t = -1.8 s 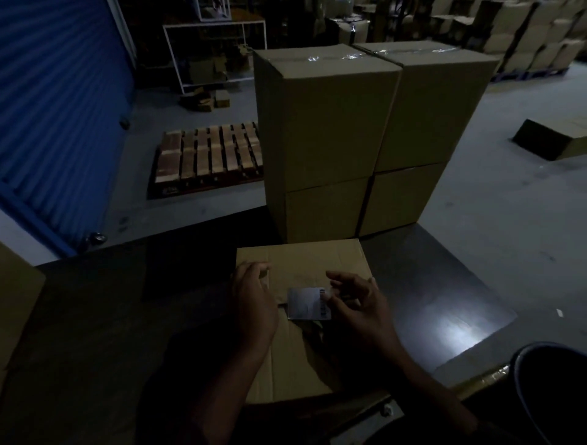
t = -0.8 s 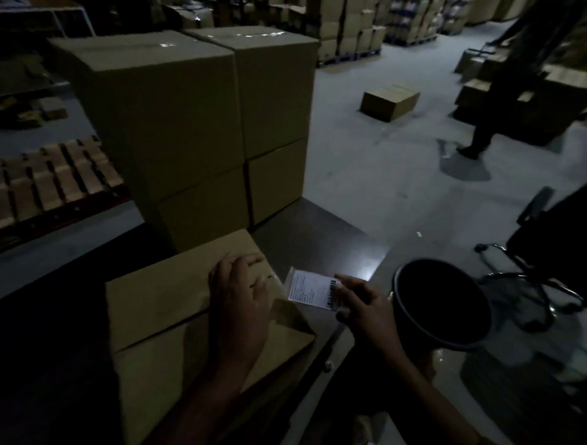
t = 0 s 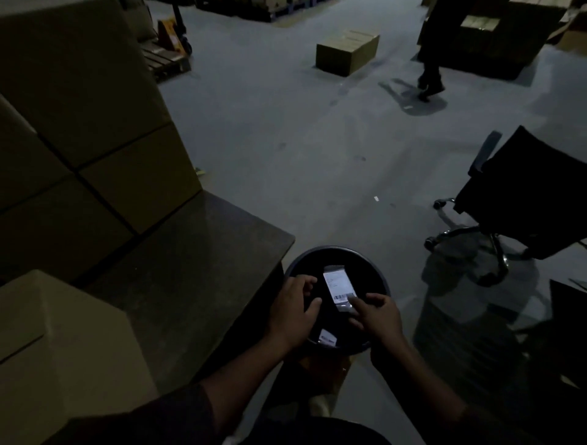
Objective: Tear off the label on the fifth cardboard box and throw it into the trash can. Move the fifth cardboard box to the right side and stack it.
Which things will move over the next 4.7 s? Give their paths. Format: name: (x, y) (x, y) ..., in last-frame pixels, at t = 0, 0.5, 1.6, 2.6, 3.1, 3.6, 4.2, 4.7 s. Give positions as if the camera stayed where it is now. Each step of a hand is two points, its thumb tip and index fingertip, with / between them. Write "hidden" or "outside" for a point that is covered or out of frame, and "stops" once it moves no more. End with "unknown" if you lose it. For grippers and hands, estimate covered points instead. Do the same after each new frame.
brown cardboard box: (64, 362) (64, 362) (70, 380) outside outside outside outside outside
left hand: (320, 295)/(316, 278) (258, 270)/(251, 254) outside outside outside outside outside outside
right hand: (348, 295)/(359, 296) (265, 279)/(266, 277) outside outside outside outside outside outside

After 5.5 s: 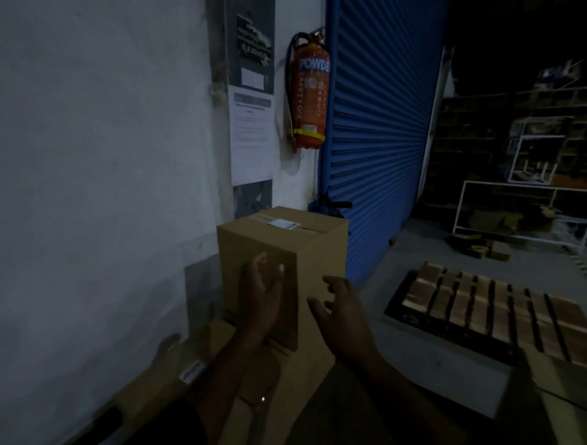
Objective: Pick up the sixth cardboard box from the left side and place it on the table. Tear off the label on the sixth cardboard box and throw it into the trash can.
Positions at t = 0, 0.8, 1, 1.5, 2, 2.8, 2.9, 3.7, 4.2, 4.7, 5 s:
brown cardboard box: (284, 271) (283, 279) (292, 287) (408, 436) outside hidden hidden hidden hidden hidden hidden
left hand: (281, 263)/(266, 250) (246, 222)/(242, 228) (256, 232)/(252, 236) (330, 342)/(324, 323) outside unknown
right hand: (310, 294)/(323, 274) (318, 243)/(317, 246) (341, 259)/(338, 253) outside unknown

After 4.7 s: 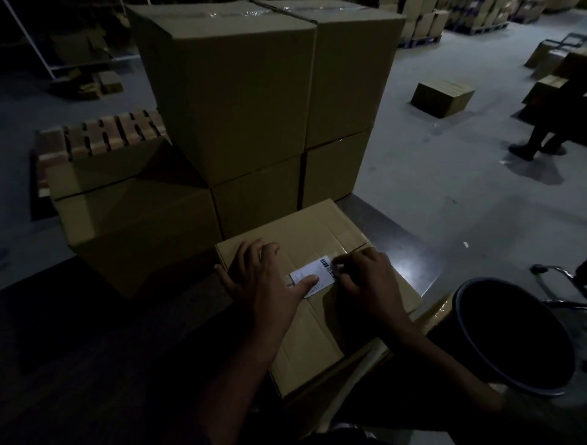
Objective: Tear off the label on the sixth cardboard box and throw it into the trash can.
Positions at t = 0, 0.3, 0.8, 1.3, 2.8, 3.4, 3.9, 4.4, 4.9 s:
left hand: (318, 270)/(277, 244) (317, 269)/(276, 241) (317, 268)/(274, 241) (316, 270)/(274, 240) (318, 266)/(258, 218) (317, 266)/(258, 219) (319, 266)/(258, 219) (301, 256)/(255, 226) (289, 249)/(227, 212)
right hand: (337, 266)/(335, 260) (329, 258)/(325, 252) (330, 261)/(326, 254) (334, 264)/(330, 259) (328, 263)/(326, 258) (334, 261)/(330, 260) (337, 263)/(338, 264) (361, 278)/(360, 261) (339, 257)/(336, 242)

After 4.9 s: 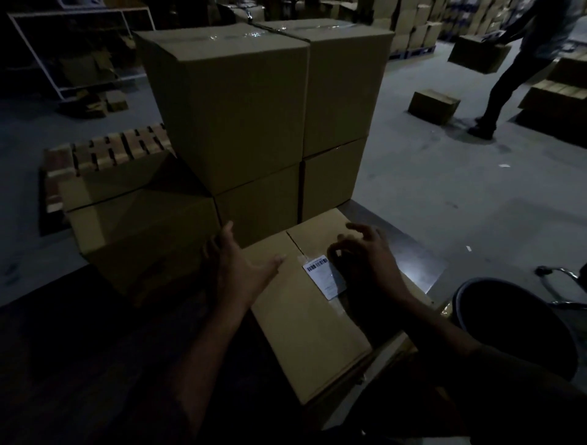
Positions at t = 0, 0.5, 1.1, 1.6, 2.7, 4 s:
white barcode label: (325, 277) (323, 278) (321, 278) (323, 278) (326, 278) (316, 285)
left hand: (289, 252)/(229, 219) (324, 268)/(272, 220) (324, 267)/(273, 220) (324, 267)/(272, 221) (316, 257)/(269, 222) (320, 279)/(256, 236)
right hand: (337, 259)/(334, 245) (331, 263)/(326, 255) (329, 260)/(325, 255) (333, 263)/(330, 262) (358, 294)/(357, 282) (335, 275)/(331, 270)

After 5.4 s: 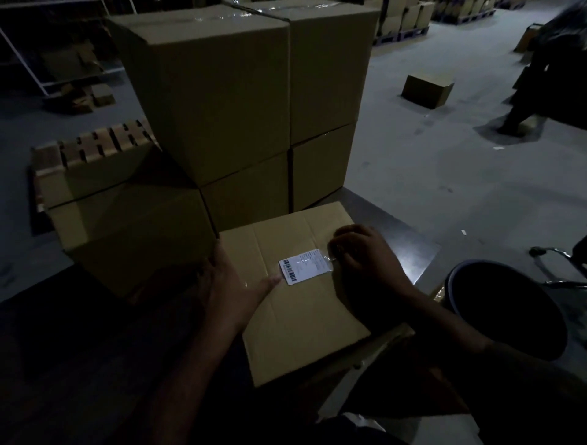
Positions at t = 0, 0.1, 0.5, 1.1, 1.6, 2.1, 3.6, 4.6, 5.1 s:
white barcode label: (305, 266) (305, 266) (299, 268) (300, 268) (301, 267) (301, 269) (302, 266) (356, 261) (487, 287)
left hand: (281, 270)/(218, 234) (280, 269)/(214, 235) (310, 262)/(252, 218) (302, 265)/(252, 218) (302, 265)/(251, 216) (302, 264)/(251, 218) (263, 251)/(252, 224) (259, 255)/(269, 232) (475, 268)/(486, 253)
right hand: (337, 247)/(331, 242) (335, 244)/(329, 242) (321, 249)/(316, 244) (322, 237)/(321, 247) (324, 237)/(317, 247) (324, 235)/(317, 244) (312, 240)/(317, 240) (377, 245)/(372, 248) (514, 291)/(513, 290)

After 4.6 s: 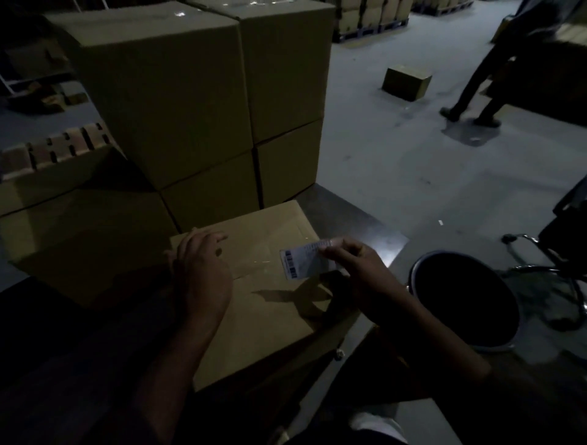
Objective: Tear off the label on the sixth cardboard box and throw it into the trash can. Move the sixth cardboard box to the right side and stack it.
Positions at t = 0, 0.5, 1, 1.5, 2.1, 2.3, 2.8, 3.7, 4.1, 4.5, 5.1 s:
brown cardboard box: (257, 298) (267, 294) (267, 294) (267, 294) (268, 303) (263, 296) (262, 296) outside outside outside (3, 125)
white barcode label: (307, 260) (446, 277) (473, 300) hidden hidden hidden hidden hidden hidden hidden hidden
left hand: (214, 257)/(224, 235) (423, 260)/(432, 246) (458, 292)/(459, 280) (417, 253)/(415, 239) (226, 285)/(213, 267) (230, 288)/(223, 271) (214, 300)/(190, 280) unknown
right hand: (324, 243)/(321, 246) (462, 281)/(461, 279) (483, 302)/(488, 311) (424, 259)/(424, 256) (262, 285)/(256, 256) (246, 305)/(237, 267) (288, 276)/(300, 250) outside outside (18, 86)/outside outside

